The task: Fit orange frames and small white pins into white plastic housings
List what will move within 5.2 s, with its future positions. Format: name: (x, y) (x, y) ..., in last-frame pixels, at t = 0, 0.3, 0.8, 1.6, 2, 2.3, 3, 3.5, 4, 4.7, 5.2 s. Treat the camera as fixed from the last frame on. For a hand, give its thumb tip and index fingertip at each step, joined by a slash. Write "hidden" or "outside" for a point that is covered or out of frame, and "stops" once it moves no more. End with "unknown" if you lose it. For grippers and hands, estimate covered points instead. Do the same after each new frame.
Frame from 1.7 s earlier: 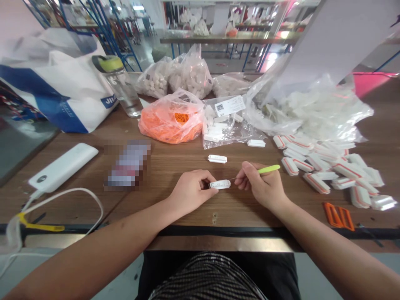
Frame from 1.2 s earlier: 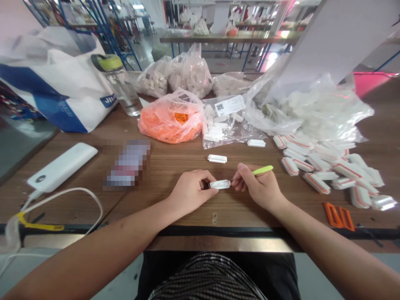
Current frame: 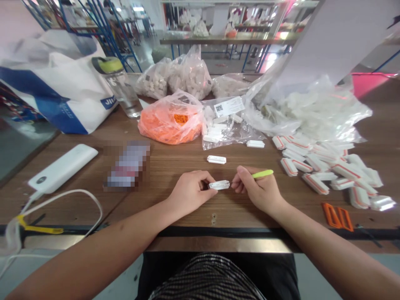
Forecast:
green-handled pick tool: (258, 175) (257, 173) (259, 174) (257, 175) (263, 170) (259, 171) (261, 174) (261, 172) (260, 171) (261, 172) (254, 186)
right hand: (238, 167)/(235, 185) (238, 165)/(235, 184) (239, 166)/(236, 185) (238, 168)/(236, 187) (243, 161)/(240, 179) (240, 163)/(237, 180) (240, 167)/(236, 185) (241, 164)/(238, 182) (241, 163)/(238, 181) (241, 164)/(237, 182) (234, 177)/(236, 192)

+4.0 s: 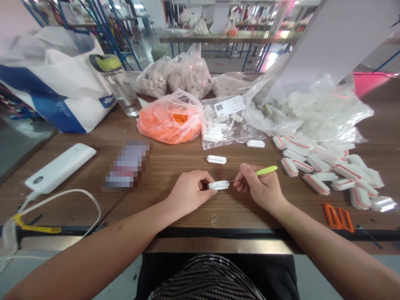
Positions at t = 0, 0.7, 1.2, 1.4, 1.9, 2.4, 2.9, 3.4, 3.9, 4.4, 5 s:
white plastic housing: (219, 185) (219, 185) (219, 185) (219, 185) (219, 185) (219, 185) (219, 185) (218, 185) (218, 186) (214, 175) (212, 167)
green-handled pick tool: (261, 172) (261, 173) (254, 187) (259, 173) (263, 172) (262, 171) (255, 180) (256, 174) (255, 167) (283, 168) (283, 168)
left hand: (214, 190)/(214, 188) (214, 191)/(214, 188) (214, 191)/(215, 188) (214, 191)/(215, 188) (213, 191)/(214, 188) (214, 191)/(214, 188) (215, 191)/(215, 188) (214, 191)/(215, 188) (220, 193)/(221, 180) (213, 180)/(215, 174) (216, 172)/(212, 168)
right hand: (241, 163)/(238, 181) (241, 164)/(238, 182) (234, 177)/(236, 193) (239, 165)/(237, 183) (242, 164)/(238, 182) (240, 164)/(238, 183) (235, 172)/(235, 189) (237, 167)/(235, 186) (249, 161)/(245, 164) (285, 165)/(269, 159) (336, 205)/(327, 204)

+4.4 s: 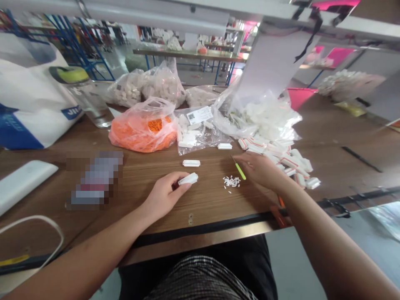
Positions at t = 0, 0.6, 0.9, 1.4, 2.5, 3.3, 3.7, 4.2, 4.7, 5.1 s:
orange plastic frame: (282, 198) (282, 198) (283, 195) (257, 176) (238, 182) stops
orange plastic frame: (286, 200) (286, 200) (287, 196) hidden hidden (197, 184) (197, 184) (197, 182) (192, 175) (192, 177)
left hand: (189, 184)/(190, 178) (189, 176)/(187, 173) (189, 176)/(189, 172) (193, 187)/(195, 174) (194, 187)/(195, 173) (194, 190)/(196, 170) (194, 190)/(196, 171) (195, 189)/(195, 170) stops
right hand: (247, 163)/(235, 160) (285, 190)/(280, 190) (282, 185)/(279, 187) (262, 170)/(261, 172) (258, 156)/(259, 156) (198, 176)/(195, 179) (196, 176)/(197, 177) (198, 176)/(193, 177) (195, 179)/(191, 178) (196, 178)/(190, 180)

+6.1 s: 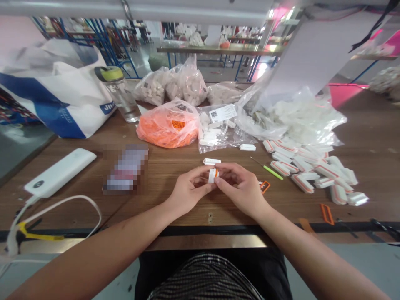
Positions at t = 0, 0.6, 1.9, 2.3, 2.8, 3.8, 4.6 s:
left hand: (217, 185)/(216, 168) (218, 187)/(217, 170) (217, 187)/(215, 170) (221, 189)/(218, 173) (217, 186)/(217, 169) (208, 169)/(212, 166) (208, 170)/(213, 167)
right hand: (217, 179)/(214, 170) (219, 179)/(220, 176) (217, 179)/(217, 177) (213, 181)/(213, 176) (216, 180)/(214, 174) (216, 185)/(212, 179) (216, 187)/(216, 188)

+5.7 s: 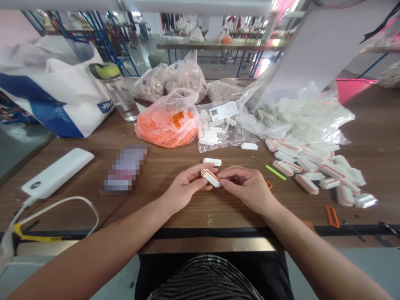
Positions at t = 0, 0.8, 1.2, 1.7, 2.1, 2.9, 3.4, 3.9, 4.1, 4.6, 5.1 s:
white plastic housing: (211, 178) (216, 189) (214, 185) (226, 169) (329, 143) (310, 145) stops
orange plastic frame: (211, 176) (214, 184) (215, 184) (222, 171) hidden hidden hidden hidden hidden hidden hidden
white plastic housing: (249, 146) (249, 146) (249, 146) (249, 146) (249, 146) (239, 157) (218, 184) (217, 187) (217, 184) (218, 178) (214, 179)
left hand: (210, 179)/(215, 166) (213, 182)/(222, 175) (210, 176)/(217, 172) (213, 182)/(210, 159) (212, 183)/(213, 173) (211, 184)/(213, 181) (215, 193)/(217, 174) (211, 190)/(213, 185) (212, 188)/(212, 183) (213, 183)/(213, 174) (215, 187)/(217, 172)
right hand: (220, 181)/(216, 181) (218, 185)/(216, 186) (219, 180)/(211, 180) (225, 176)/(219, 167) (310, 144)/(312, 142) (244, 162)/(236, 154) (223, 187)/(214, 165) (224, 187)/(213, 172) (224, 189)/(215, 171) (226, 184)/(221, 160) (224, 189)/(228, 171)

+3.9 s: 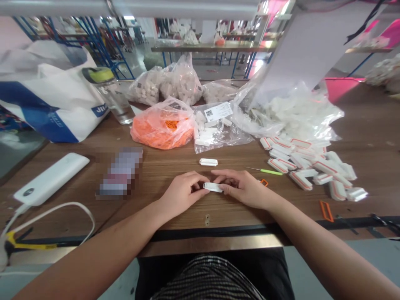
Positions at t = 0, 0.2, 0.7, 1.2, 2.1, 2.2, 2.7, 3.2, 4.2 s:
white plastic housing: (213, 187) (213, 184) (213, 178) (210, 179) (213, 186) (211, 184) (207, 184) (211, 184) (213, 187)
left hand: (208, 190)/(210, 185) (208, 188)/(209, 183) (209, 184)/(210, 174) (211, 187)/(213, 173) (212, 184)/(216, 184) (211, 182)/(215, 184) (205, 189)/(206, 180) (207, 189)/(208, 183) (211, 196)/(209, 187)
right hand: (220, 187)/(209, 173) (221, 189)/(211, 171) (222, 183)/(216, 160) (220, 188)/(222, 171) (247, 165)/(245, 169) (256, 171)/(256, 175) (262, 190)/(263, 194) (262, 177)/(262, 181) (240, 174)/(240, 178)

